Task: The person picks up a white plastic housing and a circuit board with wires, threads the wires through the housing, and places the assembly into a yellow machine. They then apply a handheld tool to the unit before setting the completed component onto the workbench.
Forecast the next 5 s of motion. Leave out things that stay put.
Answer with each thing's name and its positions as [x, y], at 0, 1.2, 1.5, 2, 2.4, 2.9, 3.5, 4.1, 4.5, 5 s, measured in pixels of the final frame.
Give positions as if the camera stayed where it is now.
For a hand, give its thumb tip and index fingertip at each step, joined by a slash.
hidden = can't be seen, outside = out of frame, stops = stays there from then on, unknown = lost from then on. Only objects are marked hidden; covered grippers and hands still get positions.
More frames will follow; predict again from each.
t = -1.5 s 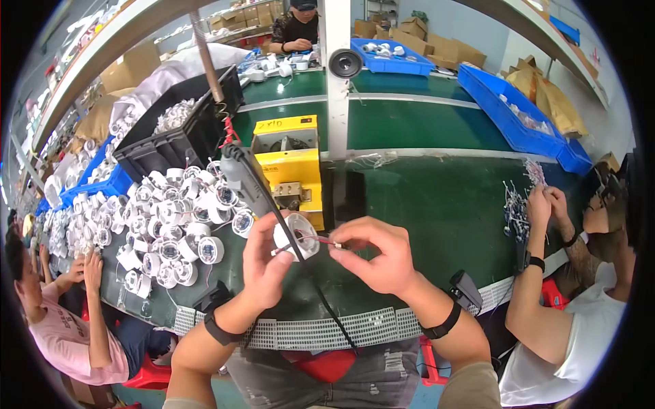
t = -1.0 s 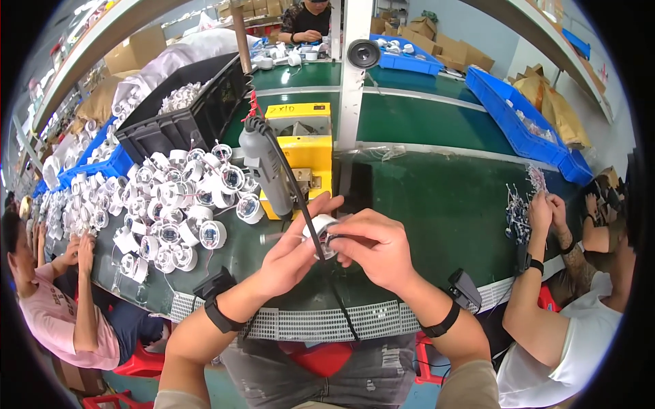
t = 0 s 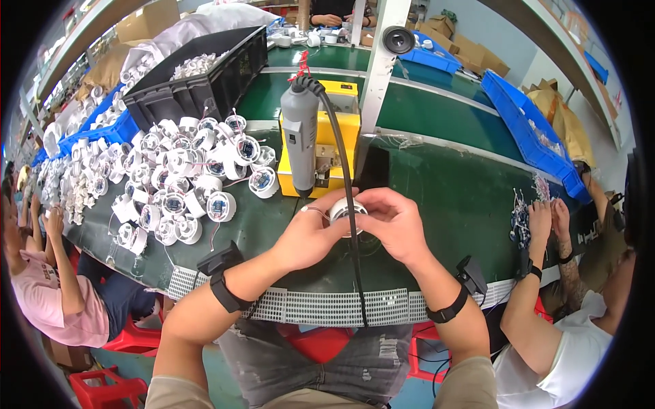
grey electric screwdriver: [300, 138] [296, 140] [358, 93] [334, 89] [360, 141] [363, 145] [349, 149] [359, 127] stops
white round housing with wired circuit board: [347, 217] [344, 221] [344, 214] [340, 211] [335, 212] [333, 214] [335, 213] [272, 182] [221, 140] hidden
white round housing with wired circuit board: hidden hidden hidden hidden hidden [487, 189] [487, 189] [487, 189] [483, 187] [384, 204]
left hand: [356, 221]/[355, 191] [345, 206]/[353, 202] [344, 206]/[354, 201] [341, 205]/[352, 201] [336, 205]/[349, 201] [337, 205]/[349, 205] [335, 205]/[346, 204] [276, 172]/[282, 168] [233, 148]/[212, 124] [293, 210]/[283, 236]
right hand: [357, 220]/[358, 199] [299, 170]/[316, 126] [367, 91]/[375, 68] [338, 96]/[343, 83] [371, 144]/[369, 117] [372, 150]/[370, 125] [360, 156]/[355, 135] [443, 143]/[453, 141] [483, 183]/[492, 184] [382, 203]/[373, 185]

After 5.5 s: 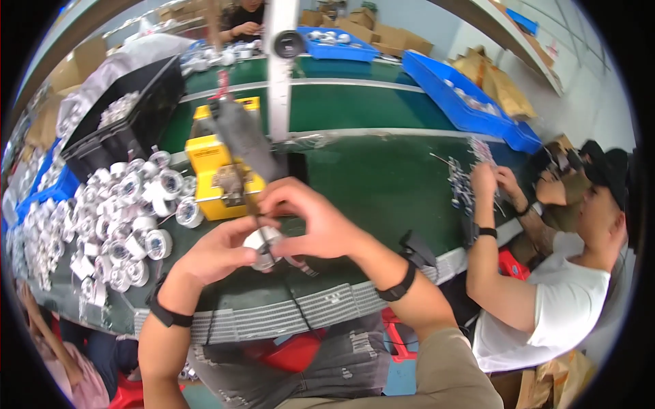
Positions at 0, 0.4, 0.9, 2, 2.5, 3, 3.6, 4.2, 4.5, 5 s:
grey electric screwdriver: [246, 140] [246, 140] [246, 140] [246, 140] [246, 140] [172, 160] [235, 113] [234, 120] [261, 151] [254, 166]
white round housing with wired circuit board: [264, 248] [246, 221] [250, 214] [252, 227] [267, 227] [268, 238] [262, 230] [259, 232] stops
left hand: [256, 253]/[277, 223] [247, 244]/[243, 192] [258, 243]/[252, 189] [244, 228]/[261, 205] [277, 224]/[279, 194] [274, 229]/[284, 221] [265, 222]/[276, 217] stops
right hand: [276, 253]/[267, 210] [300, 233]/[306, 200] [282, 221]/[275, 204] [271, 232]/[277, 220] [280, 220]/[275, 203] [205, 182]/[210, 138] [241, 114]/[254, 96] [235, 124]/[245, 110] [261, 152]/[269, 132] [250, 172]/[260, 151]

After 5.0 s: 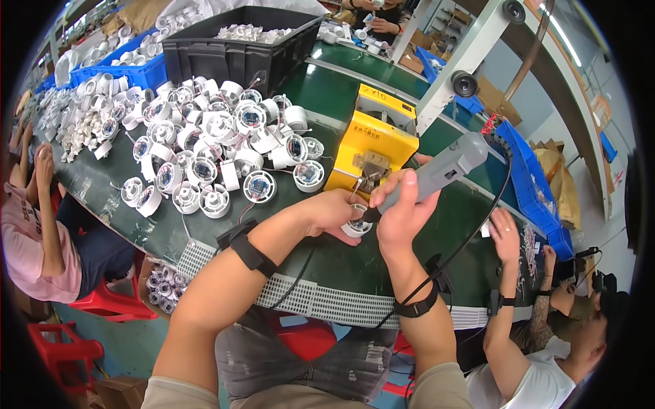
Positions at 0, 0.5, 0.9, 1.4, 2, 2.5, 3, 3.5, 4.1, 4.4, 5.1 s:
grey electric screwdriver: [434, 174] [408, 170] [425, 155] [404, 153] [418, 151] [379, 144] [379, 144] [379, 144] [379, 144] [379, 144] [453, 135]
white round housing with wired circuit board: [355, 220] [343, 222] [309, 167] [276, 114] [294, 154] [321, 185] [329, 201] [329, 208] [341, 207] [334, 209] [340, 224]
left hand: [363, 213]/[370, 213] [353, 211]/[358, 212] [265, 107]/[262, 60] [298, 123]/[283, 105] [299, 180]/[299, 116] [333, 214]/[300, 127] [336, 226]/[339, 172] [337, 234]/[341, 183] [347, 234]/[353, 177] [336, 217]/[341, 188] [346, 219]/[352, 210]
right hand: [411, 172]/[417, 157] [387, 179]/[393, 160] [409, 172]/[426, 160] [394, 169]/[415, 155] [401, 178]/[439, 173] [350, 206]/[350, 189] [358, 203]/[356, 192] [345, 214]/[351, 204] [348, 209]/[355, 188] [346, 207]/[350, 194] [433, 133]/[439, 116]

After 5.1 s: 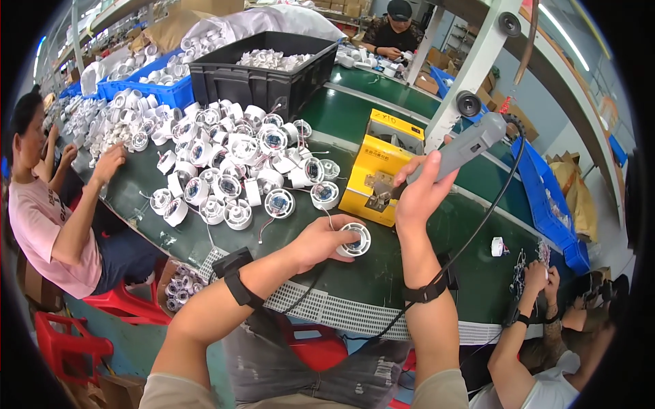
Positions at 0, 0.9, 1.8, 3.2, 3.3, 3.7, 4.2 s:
grey electric screwdriver: [456, 153] [437, 145] [443, 201] [389, 194] [388, 191] [393, 165] [393, 165]
white round housing with wired circuit board: [353, 239] [362, 246] [361, 245] [127, 165] [132, 163] [136, 169] [136, 169]
white round housing with wired circuit board: hidden hidden hidden [509, 251] [509, 251] [494, 238] [409, 239]
left hand: [359, 235]/[365, 227] [369, 240]/[375, 236] [369, 240]/[372, 235] [125, 158]/[124, 170] [128, 152]/[124, 169] [137, 217]/[134, 204] [394, 225]/[401, 225]
right hand: [436, 152]/[443, 137] [420, 147]/[425, 134] [422, 207]/[422, 177] [343, 213]/[372, 184] [359, 214]/[387, 184] [478, 235]/[494, 232] [389, 252]/[409, 212]

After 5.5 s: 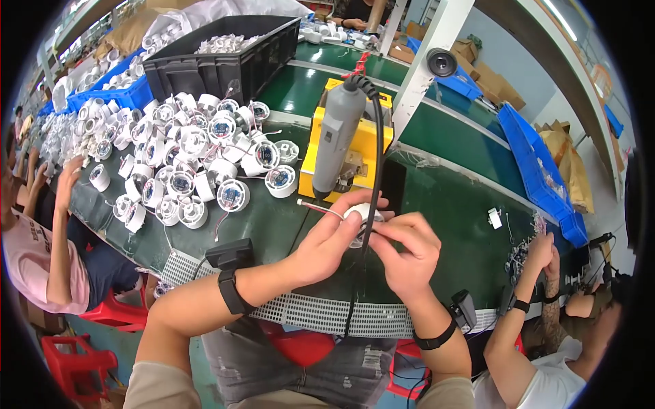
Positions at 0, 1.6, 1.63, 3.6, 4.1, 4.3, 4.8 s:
grey electric screwdriver: [336, 138] hidden hidden [389, 108] [393, 116] [402, 149] [383, 159]
white round housing with wired circuit board: [361, 224] [349, 228] [347, 228] [335, 231] [327, 219] stops
left hand: [357, 212]/[377, 193] [356, 222]/[363, 216] [356, 221]/[362, 216] [347, 229]/[359, 226] [341, 216]/[352, 212] stops

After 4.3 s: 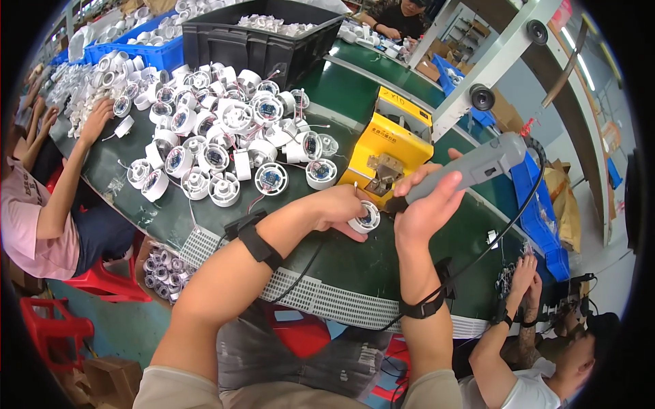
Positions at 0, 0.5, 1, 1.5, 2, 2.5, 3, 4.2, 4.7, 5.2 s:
grey electric screwdriver: [463, 172] [446, 177] [445, 178] [453, 184] [425, 156] stops
white round housing with wired circuit board: [363, 217] [363, 218] [363, 218] [365, 217] [272, 105] hidden hidden hidden hidden hidden
white round housing with wired circuit board: [492, 239] [492, 239] [492, 239] [492, 239] [495, 236] [460, 213] [396, 212] [395, 219] [399, 222] [358, 232]
left hand: [368, 213]/[377, 211] [367, 215]/[377, 215] [368, 215]/[376, 214] [369, 214]/[377, 213] [284, 122]/[259, 88] [342, 214]/[344, 213] [367, 202]/[373, 174] [392, 209]/[401, 187] [391, 224]/[396, 184] [364, 222]/[368, 215]
right hand: [457, 171]/[448, 149] [441, 179]/[433, 158] [442, 182]/[432, 161] [427, 191]/[422, 166] [483, 225]/[498, 224] [439, 223]/[459, 222] [375, 235]/[403, 218] [389, 232]/[400, 220] [388, 225]/[399, 206] [369, 190]/[409, 158]

